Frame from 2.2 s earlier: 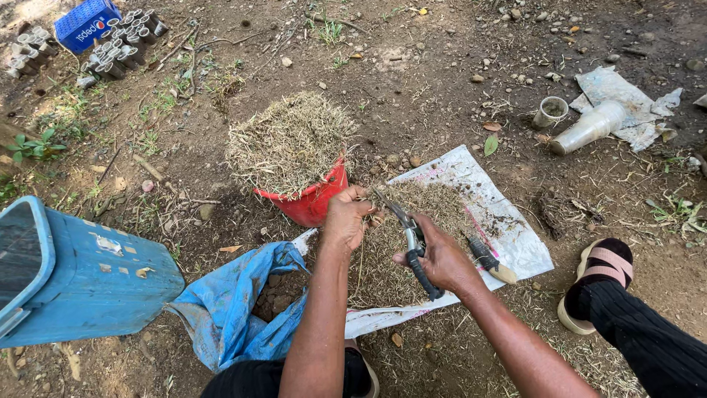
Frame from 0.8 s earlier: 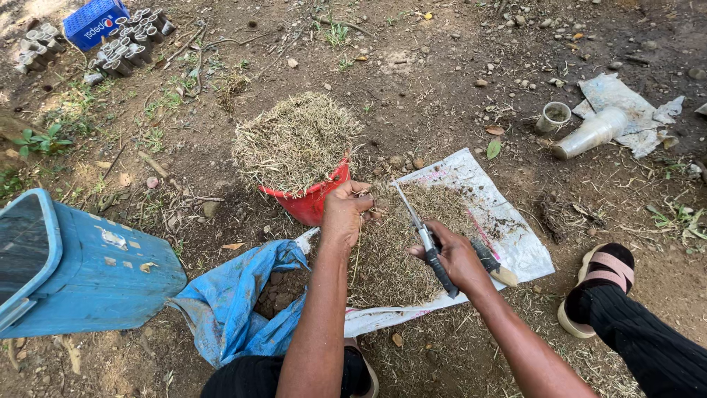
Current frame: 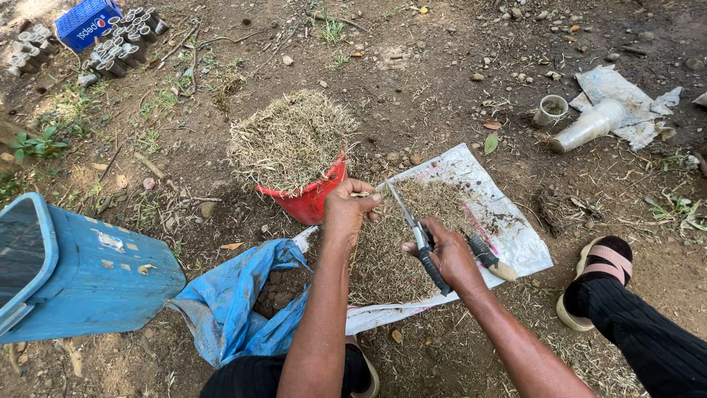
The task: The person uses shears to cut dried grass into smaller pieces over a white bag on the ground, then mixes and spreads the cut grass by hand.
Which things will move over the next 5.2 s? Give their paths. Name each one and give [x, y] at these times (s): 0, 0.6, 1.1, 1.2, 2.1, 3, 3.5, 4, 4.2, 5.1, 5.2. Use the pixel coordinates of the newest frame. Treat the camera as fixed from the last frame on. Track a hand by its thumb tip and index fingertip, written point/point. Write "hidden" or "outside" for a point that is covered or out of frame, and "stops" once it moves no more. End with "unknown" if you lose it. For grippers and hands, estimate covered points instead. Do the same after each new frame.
black-handled metal shears: [420, 235] [441, 265] [461, 287] [461, 288] [469, 287] [476, 284] [461, 290] [460, 282] [461, 284] [457, 288] [455, 286]
handful of dried grass: [369, 199] [399, 207] hidden hidden hidden hidden hidden hidden hidden hidden hidden
pile of cut grass and soil: [395, 243] [395, 243] [399, 228] [401, 226] [389, 235] [396, 233] [391, 237] [401, 231] [393, 234] stops
left hand: [378, 197]/[373, 190] [386, 218]/[397, 204] [389, 256]/[391, 234] [399, 246]/[401, 224] [433, 279]/[439, 272] [429, 249]/[433, 247] [419, 282]/[424, 267] [390, 237]/[393, 231] [413, 233]/[414, 229] [407, 269]/[411, 262] [403, 254]/[411, 247]
right hand: [403, 246]/[415, 226] [429, 274]/[437, 254] [449, 289]/[459, 285] [449, 289]/[458, 288] [456, 288]/[468, 287] [465, 283]/[469, 286] [448, 288]/[452, 290] [448, 281]/[453, 282] [451, 283]/[455, 284] [443, 287]/[449, 286] [443, 287]/[448, 286]

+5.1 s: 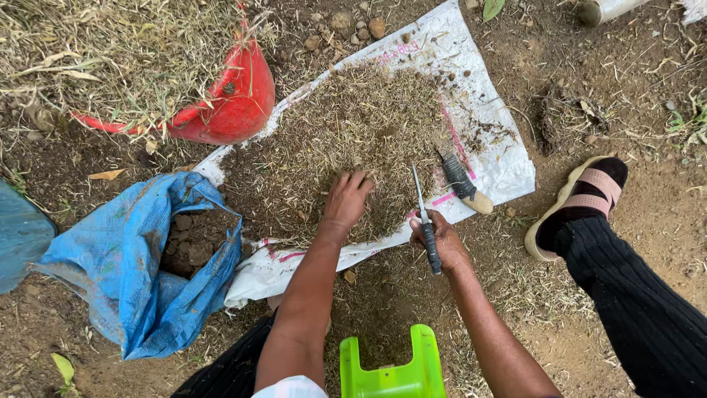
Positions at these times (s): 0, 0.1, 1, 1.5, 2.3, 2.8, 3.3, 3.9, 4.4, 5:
black-handled metal shears: [425, 221] [423, 220] [419, 216] [406, 239] [422, 286] [421, 283] [407, 286] [408, 291] [404, 284] [414, 284]
handful of dried grass: hidden hidden [347, 148] [341, 155] [338, 184] [330, 176] [321, 181] [317, 176] [333, 186] [308, 191]
pile of cut grass and soil: [348, 153] [345, 151] [357, 145] [364, 185] stops
left hand: [365, 192]/[371, 181] [361, 172]/[372, 162] [338, 163]/[346, 145] [334, 154]/[341, 128] [355, 201]/[346, 162] [339, 185]/[339, 160] [319, 191]/[311, 162] [327, 188]/[320, 169] [348, 199]/[339, 183] [293, 191]/[285, 166]
right hand: [409, 224]/[415, 214] [408, 224]/[415, 215] [407, 225]/[407, 214] [389, 276]/[397, 208] [388, 330]/[417, 239] [389, 314]/[412, 259] [376, 348]/[405, 225] [375, 325]/[399, 268] [368, 340]/[412, 232] [386, 353]/[426, 222]

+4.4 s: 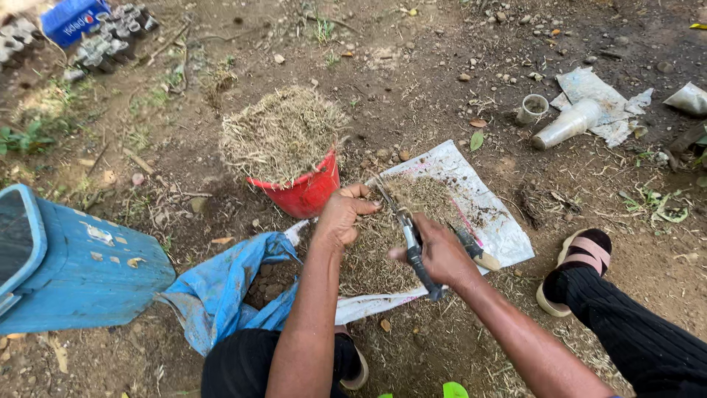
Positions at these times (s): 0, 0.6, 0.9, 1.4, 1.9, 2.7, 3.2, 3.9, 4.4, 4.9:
left hand: [379, 203]/[375, 195] [354, 196]/[352, 185] [366, 203]/[362, 193] [371, 197]/[367, 189] [370, 193]/[368, 188] [373, 199]/[369, 191] [377, 195]/[373, 188] [364, 186]/[361, 176] [377, 206]/[373, 196] [386, 203]/[383, 192]
right hand: [392, 254]/[413, 221] [403, 274]/[422, 223] [387, 262]/[411, 208] [397, 243]/[410, 220] [395, 240]/[406, 219] [385, 256]/[410, 209] [388, 245]/[405, 205] [394, 239]/[405, 221] [393, 260]/[416, 213] [398, 247]/[413, 227]

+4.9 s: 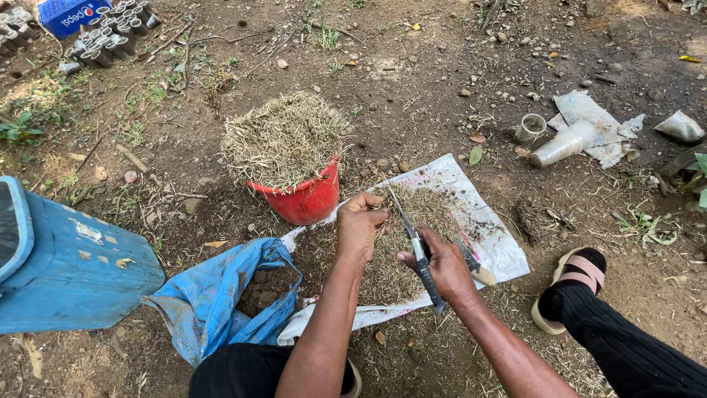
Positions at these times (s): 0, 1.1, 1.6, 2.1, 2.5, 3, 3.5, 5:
black-handled metal shears: [416, 247] [426, 266] [421, 260] [427, 264] [412, 259] [422, 259] stops
handful of dried grass: [378, 207] [378, 219] [382, 221] [373, 218] [379, 221] [375, 217] [368, 218] [379, 221]
left hand: [386, 211]/[384, 200] [381, 219]/[378, 209] [384, 225]/[386, 215] [374, 220]/[373, 208] [383, 228]/[381, 216] [378, 220]/[375, 211] [367, 213]/[360, 203] [385, 225]/[382, 220]
right hand: [397, 256]/[412, 236] [410, 283]/[424, 246] [404, 269]/[421, 244] [412, 281]/[431, 243] [391, 274]/[412, 235] [404, 267]/[422, 244] [413, 285]/[417, 254] [401, 272]/[414, 253]

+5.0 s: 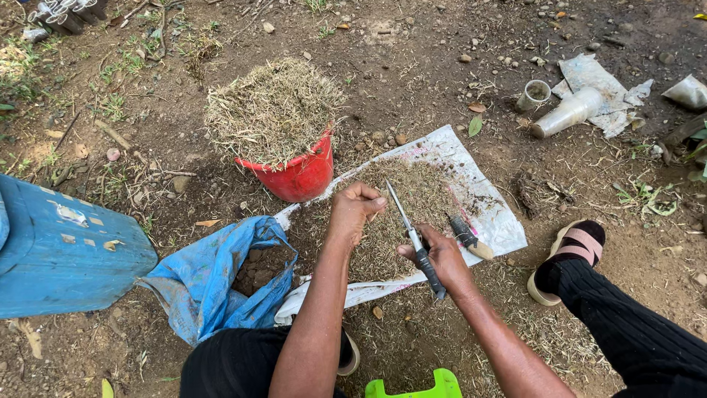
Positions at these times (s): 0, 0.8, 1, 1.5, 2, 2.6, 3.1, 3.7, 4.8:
black-handled metal shears: [414, 238] [414, 239] [418, 239] [407, 245] [448, 254] [465, 255] [441, 257] [442, 259] [429, 263]
pile of cut grass and soil: [387, 221] [387, 221] [387, 221] [387, 221] [386, 220] [380, 223] [379, 214] [368, 220] [370, 219]
left hand: [381, 201]/[378, 197] [377, 202]/[374, 195] [374, 203]/[375, 194] [375, 204]/[375, 198] [373, 220]/[372, 212] [444, 212]/[447, 195] [384, 220]/[388, 213] [408, 251]/[420, 231] [402, 260]/[403, 240]
right hand: [398, 249]/[411, 229] [400, 250]/[415, 226] [401, 250]/[411, 232] [391, 261]/[407, 228] [439, 252]/[440, 257] [454, 254]/[455, 260] [431, 256]/[435, 262] [432, 260]/[444, 263] [420, 265]/[425, 272]

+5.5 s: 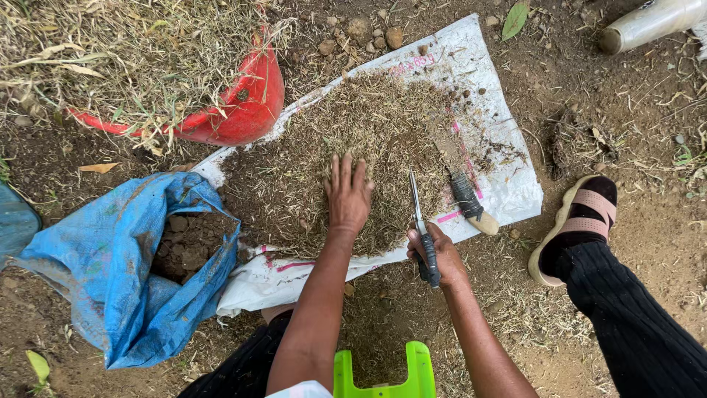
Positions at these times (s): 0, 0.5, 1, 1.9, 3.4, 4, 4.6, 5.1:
black-handled metal shears: [421, 227] [417, 226] [404, 258] [428, 268] [418, 269] [418, 253] [426, 269] [416, 256]
handful of dried grass: hidden [341, 169] [342, 199] [360, 171] [352, 168] [356, 167] [351, 166] [361, 168]
pile of cut grass and soil: [345, 160] [348, 161] [366, 212] stops
left hand: [361, 181]/[361, 162] [339, 190]/[351, 164] [343, 186]/[355, 161] [368, 189]/[362, 144] [360, 187]/[354, 142] [357, 192]/[368, 155] [349, 183]/[334, 125] [372, 192]/[353, 142]
right hand: [409, 233]/[413, 229] [407, 237]/[409, 227] [392, 287]/[395, 253] [397, 308]/[438, 229] [390, 296]/[414, 241] [387, 286]/[421, 220] [394, 316]/[432, 215] [379, 298]/[422, 220]

